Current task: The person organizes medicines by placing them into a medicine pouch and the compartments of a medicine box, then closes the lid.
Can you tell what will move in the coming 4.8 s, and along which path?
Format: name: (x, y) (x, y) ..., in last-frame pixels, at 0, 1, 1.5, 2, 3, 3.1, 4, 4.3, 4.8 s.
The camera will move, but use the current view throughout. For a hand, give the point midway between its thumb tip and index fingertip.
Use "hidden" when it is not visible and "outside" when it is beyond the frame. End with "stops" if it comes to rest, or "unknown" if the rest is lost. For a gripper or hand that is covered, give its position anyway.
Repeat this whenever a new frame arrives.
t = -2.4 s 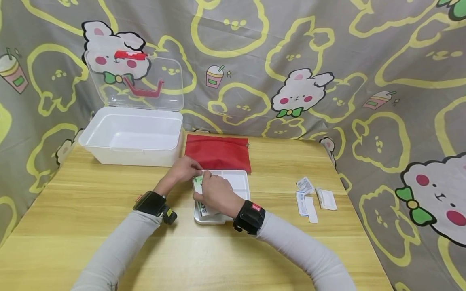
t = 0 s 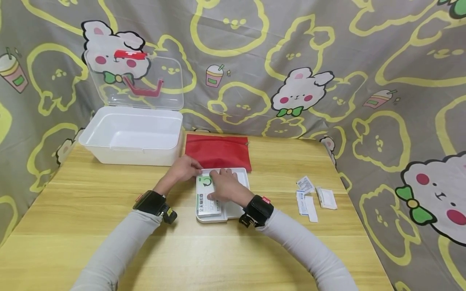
right hand: (208, 187) (208, 188) (209, 185) (251, 159) (311, 179) (311, 182) (308, 190) (307, 189) (311, 178)

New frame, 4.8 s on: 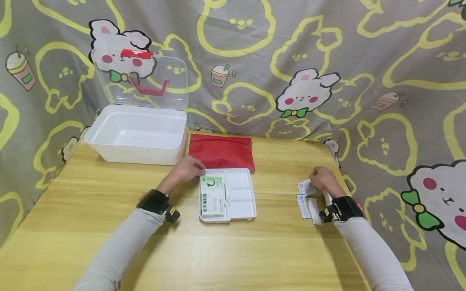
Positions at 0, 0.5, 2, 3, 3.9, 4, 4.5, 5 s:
small square printed sachet: (306, 188) (293, 172) (241, 200) (238, 207) stops
right hand: (315, 180) (299, 166) (247, 194) (245, 206) (263, 190) (272, 187) (301, 189) (314, 200)

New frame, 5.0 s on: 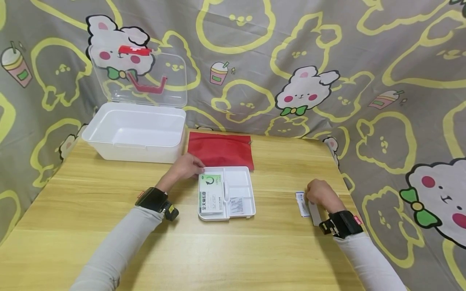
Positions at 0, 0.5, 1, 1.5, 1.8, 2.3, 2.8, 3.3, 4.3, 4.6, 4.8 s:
wrapped adhesive bandage strips: (308, 207) (303, 205) (302, 207) (298, 205) (283, 199) (267, 179) (248, 180) (240, 189) stops
right hand: (313, 199) (304, 190) (302, 193) (300, 195) (292, 191) (277, 172) (258, 175) (251, 183) (249, 188) (251, 184) (261, 175)

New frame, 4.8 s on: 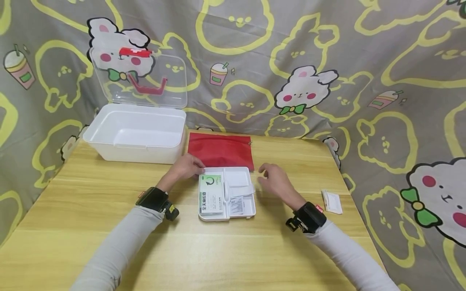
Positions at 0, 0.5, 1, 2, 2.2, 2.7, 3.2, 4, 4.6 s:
white rectangular packet: (332, 202) (332, 203) (333, 203) (332, 202) (332, 202) (324, 196) (298, 189) (259, 170) (236, 173)
right hand: (261, 176) (309, 168) (330, 194) (332, 197) (331, 197) (322, 194) (296, 185) (260, 172) (236, 174)

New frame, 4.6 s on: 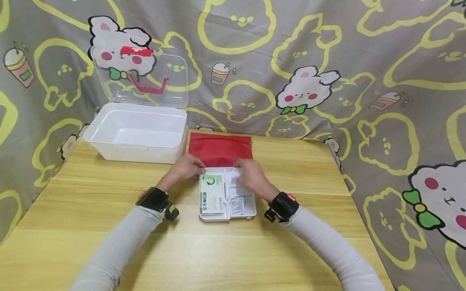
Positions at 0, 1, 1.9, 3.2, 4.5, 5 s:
green and white medicine carton: (212, 193) (212, 193) (212, 193) (283, 197) (287, 195) (287, 194)
white compartment tray: (227, 193) (227, 193) (227, 193) (294, 194) stops
left hand: (204, 172) (205, 171) (204, 171) (268, 175) (271, 175) (219, 149)
right hand: (236, 174) (236, 181) (235, 182) (295, 180) (299, 180) (300, 181)

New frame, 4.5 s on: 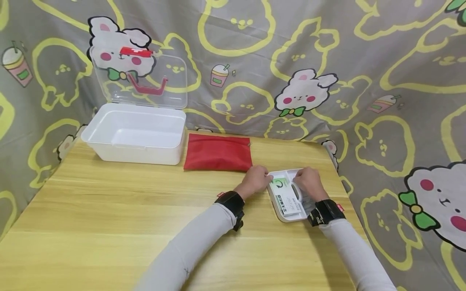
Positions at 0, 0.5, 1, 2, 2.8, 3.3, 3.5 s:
green and white medicine carton: (285, 196) (286, 195) (286, 196) (295, 189) stops
white compartment tray: (296, 194) (296, 195) (295, 195) (306, 189) stops
red zippered pouch: (218, 153) (221, 153) (236, 154) (259, 166) stops
left hand: (270, 177) (218, 150) (229, 153) (261, 187) (268, 199) (212, 132) (165, 112)
right hand: (298, 181) (299, 182) (298, 181) (310, 177) (312, 173) (288, 156) (269, 152)

